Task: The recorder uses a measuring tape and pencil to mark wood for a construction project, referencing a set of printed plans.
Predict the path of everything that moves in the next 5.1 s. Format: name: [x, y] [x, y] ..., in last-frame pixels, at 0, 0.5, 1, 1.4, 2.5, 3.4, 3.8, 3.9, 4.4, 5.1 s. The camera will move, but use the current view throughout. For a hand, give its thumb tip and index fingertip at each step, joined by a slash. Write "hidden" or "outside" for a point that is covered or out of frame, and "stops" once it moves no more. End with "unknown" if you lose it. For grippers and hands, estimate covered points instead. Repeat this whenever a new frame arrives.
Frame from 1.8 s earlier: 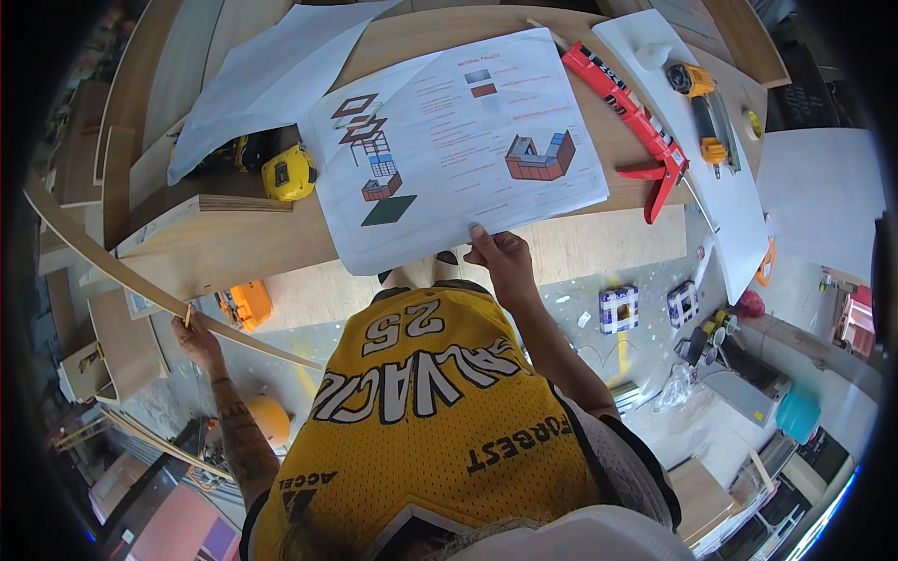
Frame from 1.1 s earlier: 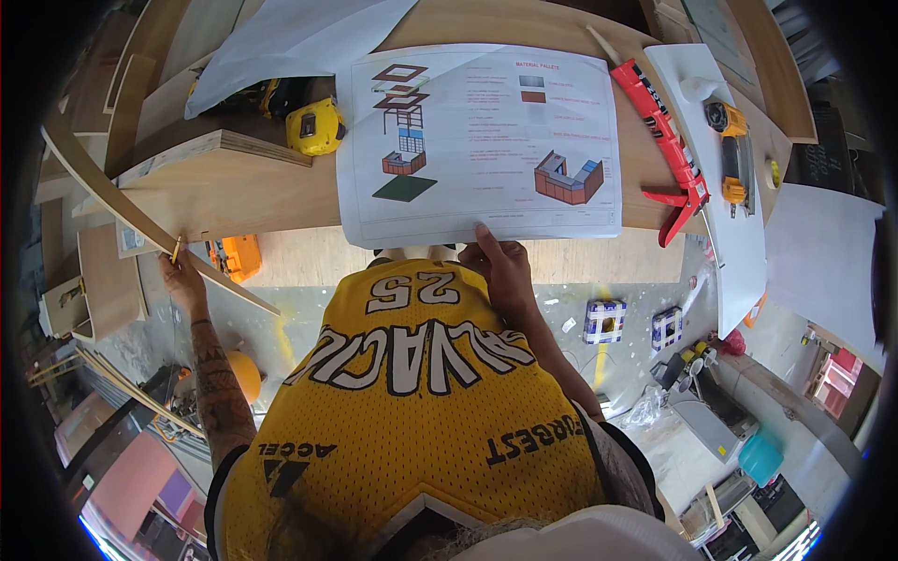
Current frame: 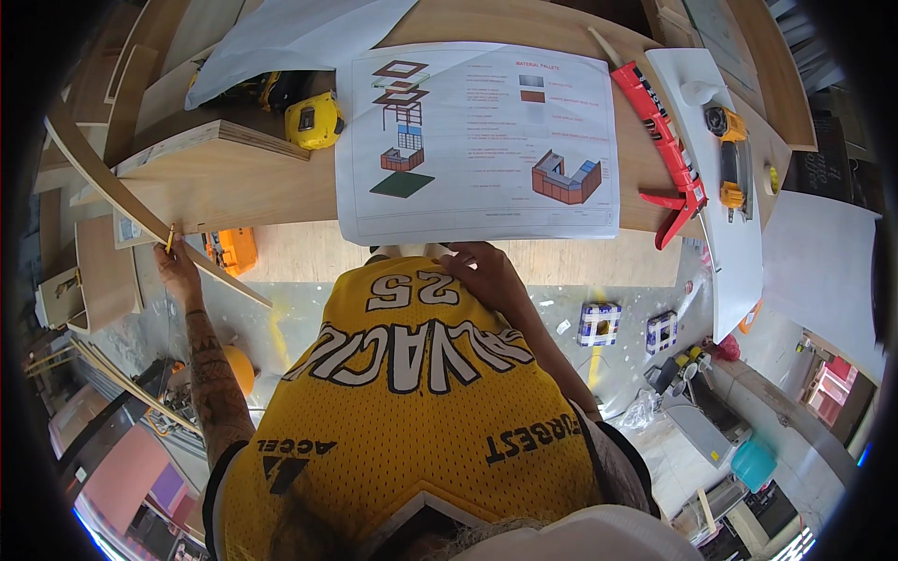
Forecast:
right hand: [447, 258]/[455, 245] [449, 259]/[464, 245] [454, 262]/[471, 247] stops

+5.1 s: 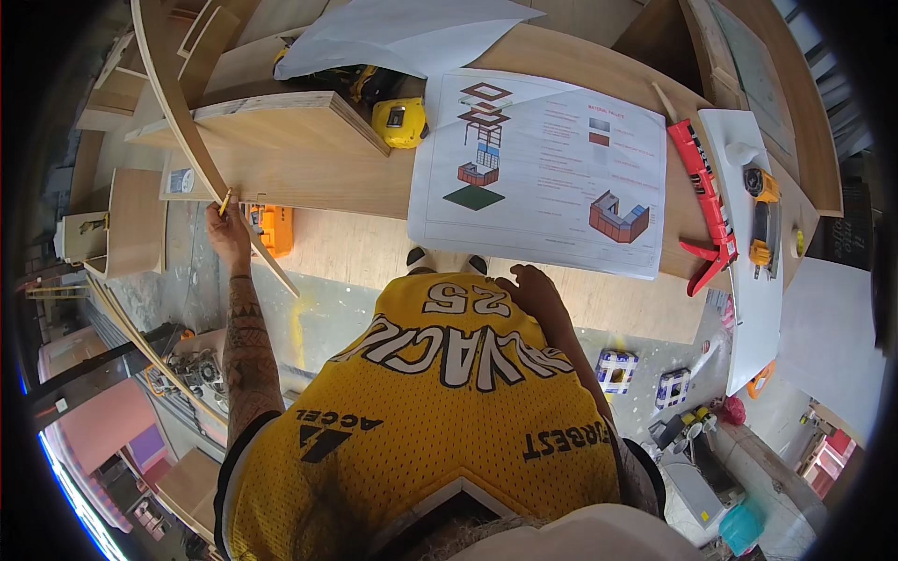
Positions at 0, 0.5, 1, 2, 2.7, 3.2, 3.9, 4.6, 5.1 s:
long thin wooden strip: [192, 143] [203, 150] [196, 158] [162, 195] [178, 268] [166, 286] [170, 246] [148, 196] [139, 174]
yellow pencil: [224, 202] [228, 202] [204, 223] [182, 241] [219, 273] [216, 281] [210, 268] [163, 243] [160, 209]
left hand: [234, 192]/[230, 195] [233, 196]/[231, 194] [209, 215]/[208, 215] [189, 246]/[185, 237] [223, 277]/[215, 273] [219, 283]/[212, 279] [213, 270]/[207, 269] [169, 247]/[159, 229] [162, 209]/[154, 197]
right hand: [498, 281]/[514, 270] [462, 275]/[469, 268] [262, 291]/[279, 274] [144, 233]/[151, 216] [147, 285]/[146, 266] [116, 302]/[114, 279] [163, 273]/[162, 257] [147, 232]/[147, 218] [133, 206]/[134, 190]

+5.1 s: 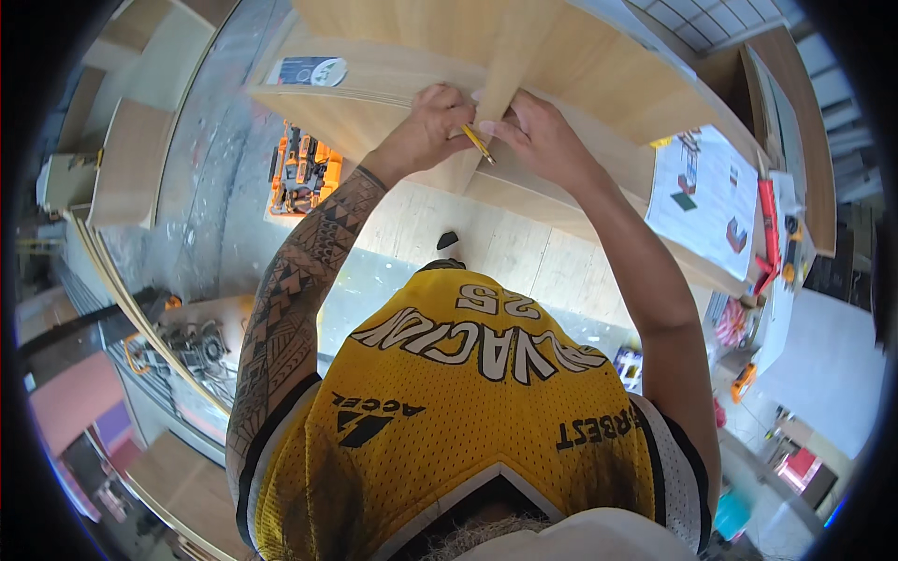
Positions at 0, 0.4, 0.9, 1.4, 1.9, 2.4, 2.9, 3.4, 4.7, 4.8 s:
long thin wooden strip: [501, 84] [488, 85] [485, 103] [481, 90] [466, 64] [453, 56] [471, 59] [485, 47] [424, 132] [452, 166]
yellow pencil: [476, 142] [533, 154] [520, 183] [534, 184] [578, 199] [595, 226] [601, 254] [618, 263] [417, 448] [403, 362]
left hand: [476, 143]/[478, 121] [535, 164]/[539, 145] [527, 194]/[533, 169] [544, 200]/[542, 177] [583, 213]/[584, 197] [596, 230]/[602, 220] [598, 252]/[601, 245] [612, 258]/[612, 256] [476, 449]/[483, 416] [439, 357]/[454, 338]
right hand: [489, 121]/[488, 97] [563, 157]/[567, 135] [549, 195]/[550, 170] [570, 199]/[574, 180] [603, 296]/[613, 281] [524, 379]/[526, 379] [530, 354]/[528, 353] [533, 355]/[533, 354] [529, 386]/[553, 376] [560, 389]/[577, 384]

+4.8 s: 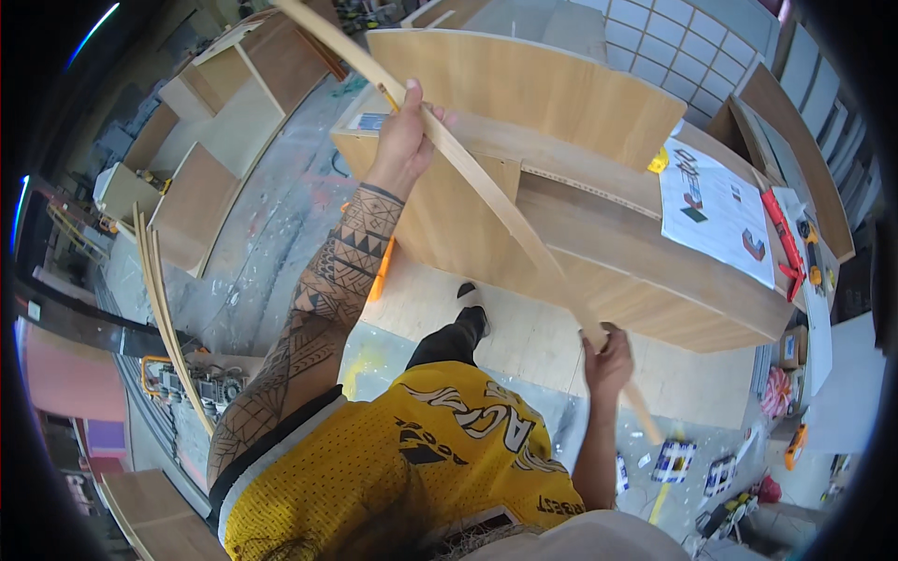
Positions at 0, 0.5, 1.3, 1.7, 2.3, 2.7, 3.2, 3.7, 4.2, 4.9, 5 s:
long thin wooden strip: [474, 175] [561, 189] [581, 153] [558, 150] stops
yellow pencil: [389, 98] [472, 124] [451, 258] [484, 339] hidden hidden hidden hidden hidden hidden hidden
left hand: [412, 80]/[427, 96] [488, 128]/[495, 141] [447, 259]/[449, 273] [472, 331]/[473, 328] [395, 404]/[393, 405] [352, 355]/[350, 351] [266, 337]/[269, 344] [234, 317]/[237, 320] [134, 201]/[142, 200] [168, 86]/[168, 90] [168, 85]/[169, 88]
right hand: [586, 333]/[606, 321] [689, 288]/[707, 276] [725, 250]/[745, 243] [610, 378]/[617, 374] [572, 372]/[570, 372] [508, 422]/[512, 420] [372, 287]/[377, 286] [336, 232]/[340, 237] [286, 253]/[295, 257] [295, 169]/[296, 174] [295, 163]/[297, 167]

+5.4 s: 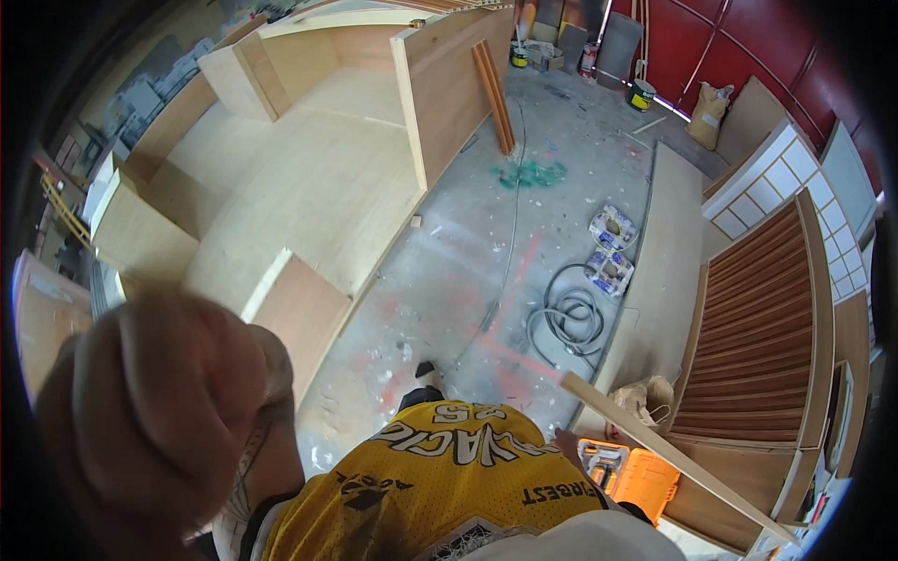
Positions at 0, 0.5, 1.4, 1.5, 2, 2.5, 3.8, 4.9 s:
tape measure with yellow blade: hidden hidden hidden hidden hidden hidden [475, 493] outside
left hand: outside/[181, 541] [481, 1]/outside [463, 29]/[457, 29] [462, 32]/[456, 33] [434, 25]/[427, 27] [462, 20]/[461, 20] [501, 511]/[492, 497] [646, 552]/[642, 547]
right hand: [549, 428]/[553, 432] [508, 369]/[509, 375] [481, 315]/[469, 320] [459, 303]/[446, 310] [448, 326]/[439, 332] [461, 342]/[456, 349] [481, 487]/[479, 495] outside/[628, 560]

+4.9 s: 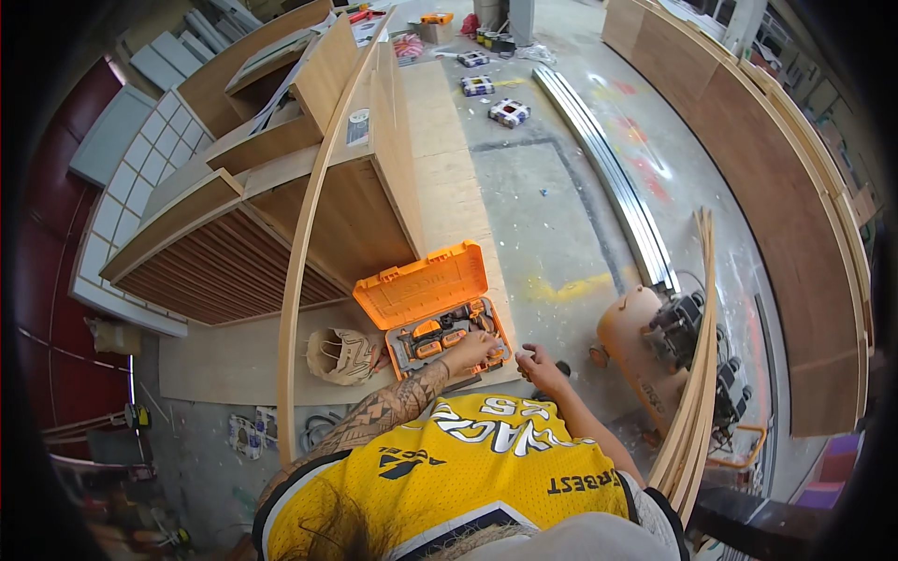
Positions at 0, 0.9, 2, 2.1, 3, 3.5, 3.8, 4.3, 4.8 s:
tape measure with yellow blade: [526, 355] [656, 164] outside [426, 4] [439, 11] [445, 8] [431, 6] [431, 9] [430, 14]
left hand: [498, 338]/[495, 344] [439, 199]/[446, 205] [453, 139]/[459, 135] [451, 135]/[457, 132] [586, 158]/[586, 159] [583, 167]/[581, 170] [593, 164]/[593, 164] [587, 168]/[586, 170] [588, 168]/[587, 169]
right hand: [516, 352]/[523, 343] [653, 181]/[644, 170] outside outside [442, 11]/[435, 13] [447, 8]/[441, 8] [434, 8]/[430, 13] [433, 10]/[430, 17] [434, 17]/[430, 22]

